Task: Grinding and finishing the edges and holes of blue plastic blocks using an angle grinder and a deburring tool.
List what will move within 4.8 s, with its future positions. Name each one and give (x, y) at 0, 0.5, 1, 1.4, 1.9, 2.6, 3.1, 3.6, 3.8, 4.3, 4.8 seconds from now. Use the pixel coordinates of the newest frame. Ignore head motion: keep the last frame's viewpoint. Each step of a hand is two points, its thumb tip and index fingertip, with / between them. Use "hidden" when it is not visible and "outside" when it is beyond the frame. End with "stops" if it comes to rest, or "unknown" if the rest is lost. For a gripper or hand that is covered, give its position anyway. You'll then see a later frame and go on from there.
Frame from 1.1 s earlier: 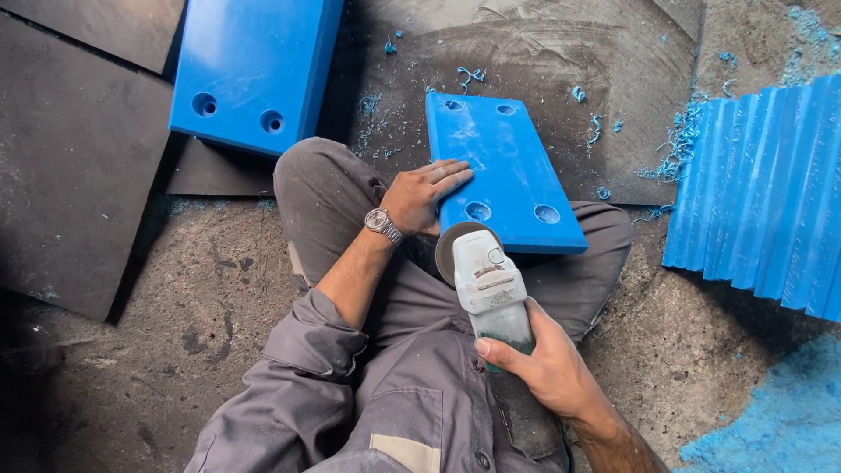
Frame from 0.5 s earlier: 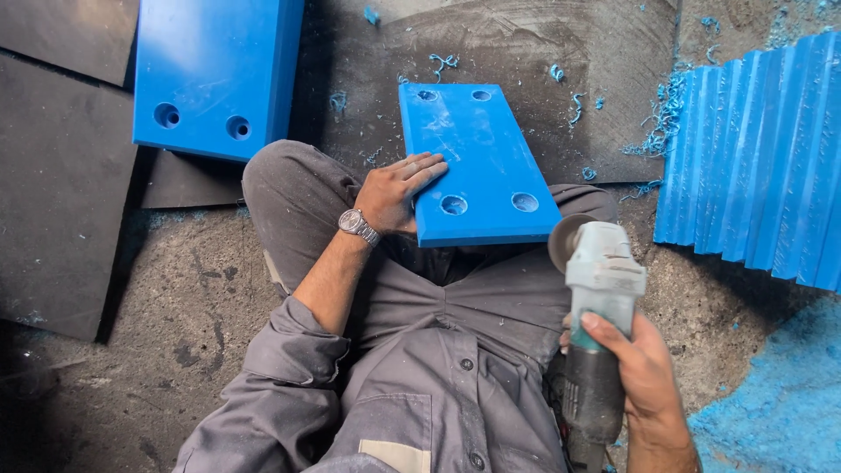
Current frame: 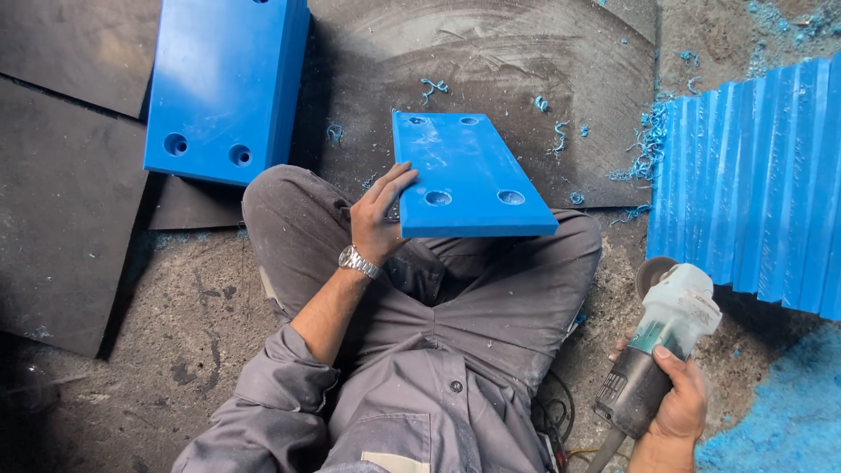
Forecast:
blue plastic block with four holes: (464, 171) (464, 177) (409, 170) (425, 161) (420, 148) (406, 133) (457, 155) (459, 157) (469, 152) stops
angle grinder: (660, 344) (613, 341) (611, 348) (605, 353) (615, 337) stops
small deburring tool: hidden hidden hidden (485, 206) (485, 206) (469, 227) (458, 242) (466, 227) (504, 206) (458, 196) (470, 194)
left hand: (431, 210)/(415, 170) (399, 208)/(405, 181) (331, 219)/(329, 214) (351, 198)/(352, 180) (374, 201)/(340, 177) (380, 176)/(344, 165) (412, 182)/(400, 166) (394, 167)/(371, 145) (425, 198)/(401, 162) (404, 206)/(419, 171) (404, 203)/(418, 175)
right hand: (658, 354)/(648, 329) (586, 352)/(630, 340) (570, 361)/(619, 350) (564, 359)/(609, 353) (578, 342)/(620, 352) (452, 225)/(456, 206) (471, 257)/(467, 237) (470, 241)/(476, 224) (499, 216)/(507, 204) (456, 205)/(459, 195) (471, 200)/(481, 192)

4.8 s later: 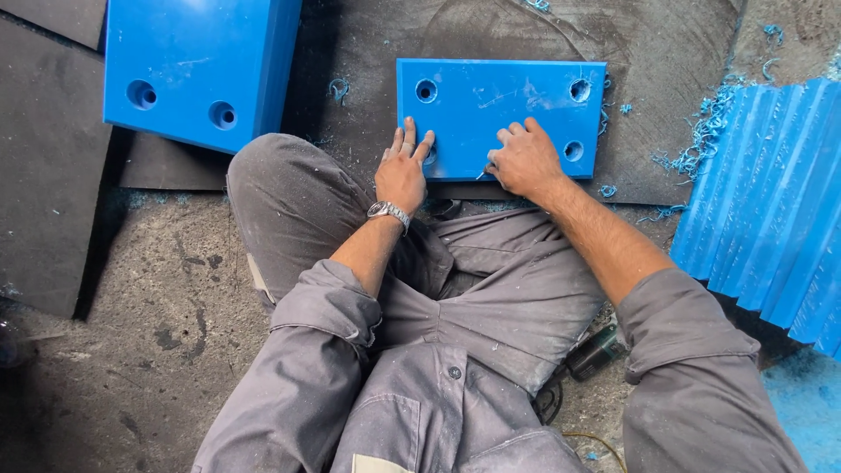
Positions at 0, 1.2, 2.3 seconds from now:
small deburring tool: (489, 168) (556, 167) (430, 168)
left hand: (412, 164)/(432, 133) (410, 168)/(428, 134) (410, 145)/(394, 123)
right hand: (488, 173)/(500, 164) (554, 174)/(565, 163) (432, 178)/(438, 164)

